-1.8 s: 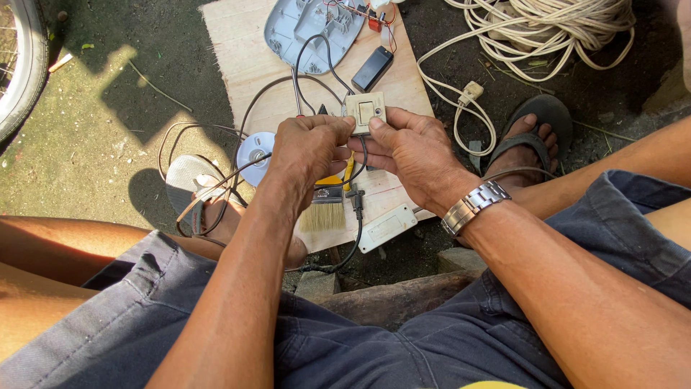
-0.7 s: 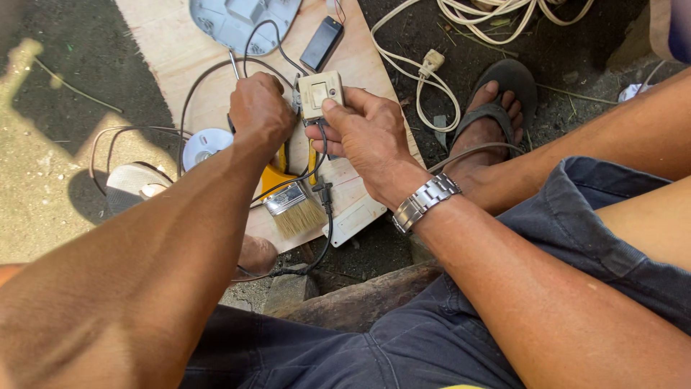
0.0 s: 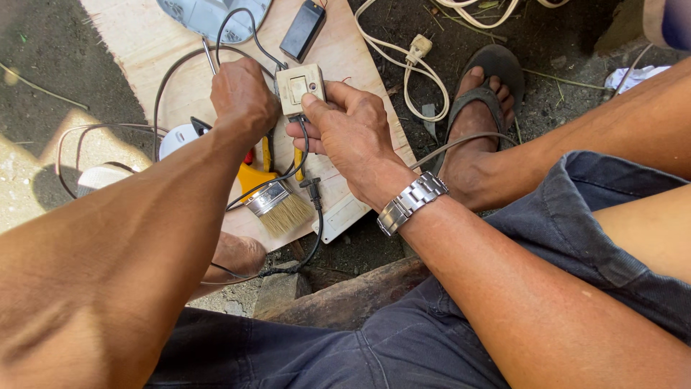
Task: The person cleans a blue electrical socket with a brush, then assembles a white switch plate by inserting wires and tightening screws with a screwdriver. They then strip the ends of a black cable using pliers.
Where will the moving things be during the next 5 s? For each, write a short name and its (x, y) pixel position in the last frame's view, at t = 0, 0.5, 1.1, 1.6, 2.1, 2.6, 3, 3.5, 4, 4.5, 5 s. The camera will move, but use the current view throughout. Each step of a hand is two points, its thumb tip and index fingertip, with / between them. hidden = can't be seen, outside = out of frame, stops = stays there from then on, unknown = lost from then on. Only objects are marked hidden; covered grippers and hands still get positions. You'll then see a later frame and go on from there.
white switch plate with black cable: (300, 90) (310, 91) (304, 92) (303, 94) (299, 99) (317, 102) (310, 97) (310, 105) (313, 108) stops
red and black screwdriver: (214, 70) (214, 70) hidden hidden hidden (237, 100) (235, 95) (189, 67) (219, 111) (234, 122) (228, 121)
left hand: (272, 94)/(257, 88) (247, 70)/(258, 74) (276, 75)/(278, 78) (288, 95)/(291, 94) (241, 70)/(245, 72) (248, 125)/(245, 118) (251, 116)/(233, 116) (186, 65)/(171, 74) (172, 105)/(178, 112) (207, 116)/(197, 121) (182, 94)/(187, 123)
right hand: (307, 97)/(297, 97) (314, 98)/(302, 97) (304, 104)/(291, 101) (300, 108)/(287, 107) (305, 109)/(299, 105) (319, 109)/(314, 111) (314, 106)/(307, 108) (314, 114)/(308, 111) (317, 115)/(314, 116) stops

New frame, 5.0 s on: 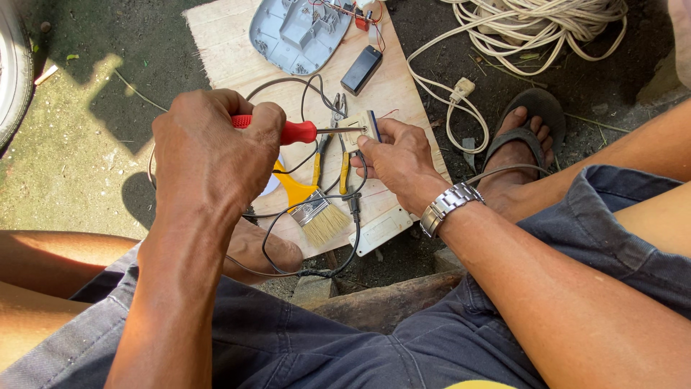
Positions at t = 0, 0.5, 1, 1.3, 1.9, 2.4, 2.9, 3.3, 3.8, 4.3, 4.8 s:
red and black screwdriver: (296, 132) (312, 132) (314, 93) (316, 89) (323, 92) (323, 94) (325, 94) (328, 87) (323, 88) (325, 88) (320, 91)
left hand: (269, 108)/(264, 131) (296, 144)/(302, 116) (297, 56)/(263, 37) (292, 62)/(270, 37) (300, 48)/(283, 24) (300, 52)/(283, 29) (301, 50)/(287, 32) (308, 44)/(288, 10) (292, 41)/(280, 14) (290, 43)/(289, 17) (286, 38)/(272, 18)
right hand: (360, 138)/(359, 138) (368, 143)/(367, 145) (365, 143)/(364, 147) (364, 146)/(362, 151) stops

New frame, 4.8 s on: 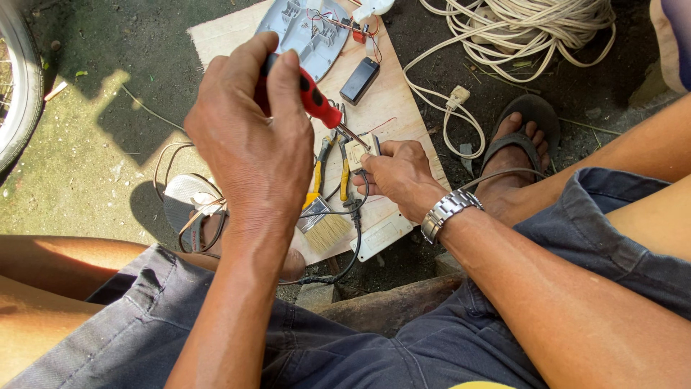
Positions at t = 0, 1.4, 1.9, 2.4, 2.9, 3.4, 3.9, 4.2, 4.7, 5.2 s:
red and black screwdriver: (317, 104) (314, 101) (317, 105) (318, 96) (327, 91) (324, 92) (327, 98) (326, 92) (326, 98) (326, 104)
left hand: (285, 54)/(271, 35) (287, 46)/(274, 51) (289, 59)/(277, 66) (287, 44)/(281, 16) (310, 45)/(293, 18) (315, 34)/(290, 19) (303, 52)/(300, 18) (294, 33)/(288, 12) (304, 36)/(268, 71) (291, 59)/(273, 79)
right hand: (363, 158)/(361, 165) (359, 152)/(359, 159) (359, 158)/(359, 165) (356, 150)/(356, 161) (345, 148)/(354, 155) (346, 160)/(357, 163) (351, 162)/(360, 166) (350, 155)/(363, 161) (351, 161)/(364, 168) (356, 164)/(367, 170)

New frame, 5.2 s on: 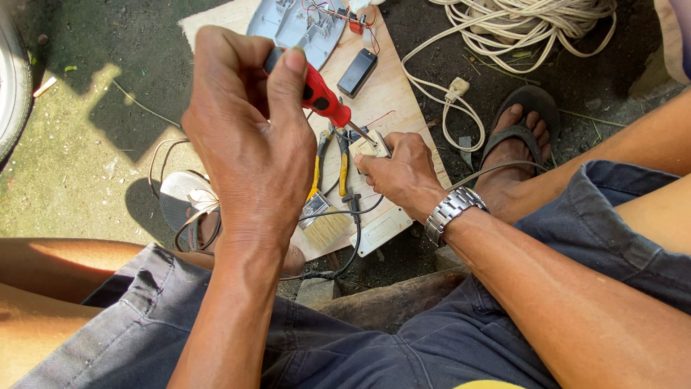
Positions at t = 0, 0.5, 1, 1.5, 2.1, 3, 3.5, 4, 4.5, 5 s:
white switch plate with black cable: (368, 148) (363, 149) (366, 150) (368, 150) (367, 147) (366, 156) (361, 143) (362, 154) (366, 137) (360, 115)
red and black screwdriver: (326, 102) (323, 99) (324, 100) (323, 101) (325, 98) (328, 106) (315, 92) (318, 104) (267, 90) (283, 188)
left hand: (289, 54)/(270, 77) (306, 32)/(265, 54) (300, 32)/(263, 65) (294, 45)/(277, 69) (305, 33)/(279, 55) (304, 42)/(285, 69) (300, 32)/(266, 38) (299, 45)/(272, 64) (192, 21)/(198, 29) (251, 50)/(280, 94)
right hand: (358, 161)/(369, 167) (352, 161)/(365, 166) (353, 161)/(363, 167) (357, 162)/(365, 164) (355, 157)/(370, 163) (357, 168)/(370, 171) (351, 156)/(366, 163) (351, 167)/(364, 169) (355, 144)/(357, 148) (384, 95)/(360, 115)

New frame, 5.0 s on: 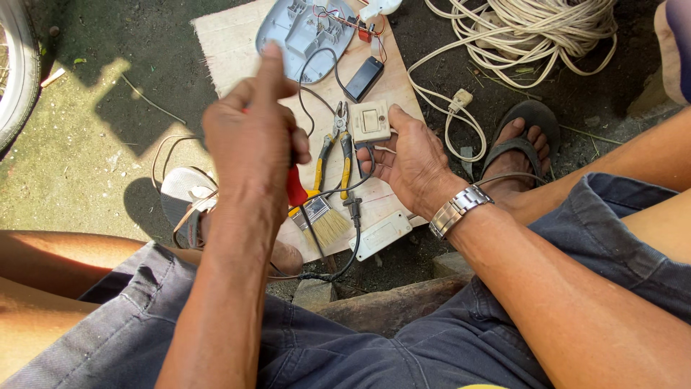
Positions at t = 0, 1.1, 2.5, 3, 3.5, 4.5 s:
white switch plate with black cable: (370, 121) (347, 117) (349, 113) (349, 111) (346, 117) (347, 118)
red and black screwdriver: (295, 189) (304, 200) stops
left hand: (273, 53)/(296, 96) (337, 109)/(323, 118) (345, 112)/(327, 118) (351, 122)/(326, 115) (338, 111)/(325, 128) (343, 120)/(326, 127)
right hand: (395, 103)/(370, 122) (372, 96)/(345, 92) (374, 92)/(347, 90) (373, 91)/(348, 90) (367, 97)/(340, 92) (369, 99)/(344, 95)

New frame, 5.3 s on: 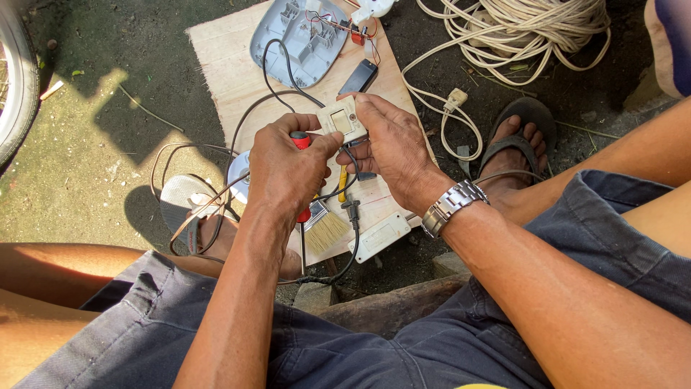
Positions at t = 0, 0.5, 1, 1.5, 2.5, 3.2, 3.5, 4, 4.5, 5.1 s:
white switch plate with black cable: (342, 121) (338, 122) (341, 120) (340, 122) (337, 128) (337, 124) (338, 126) (341, 125) (346, 119) (359, 122)
red and black screwdriver: (302, 209) (300, 207) (303, 205) (302, 206) (299, 208) (301, 207) (300, 207) (302, 211) (302, 210) (279, 175)
left hand: (342, 135)/(324, 130) (330, 115)/(319, 135) (340, 126)/(323, 135) (340, 118)/(323, 133) (326, 114)/(316, 141) (331, 118)/(319, 137) (336, 127)/(315, 135) (342, 135)/(318, 134) (339, 133)/(322, 137) (244, 87)/(263, 111)
right hand: (363, 101)/(339, 102) (356, 100)/(332, 100) (361, 98)/(336, 99) (361, 99)/(337, 99) (352, 106)/(330, 104) (356, 103)/(333, 103) (357, 104)/(335, 105) (360, 107)/(345, 105) (365, 101)/(344, 107) (362, 110)/(350, 122)

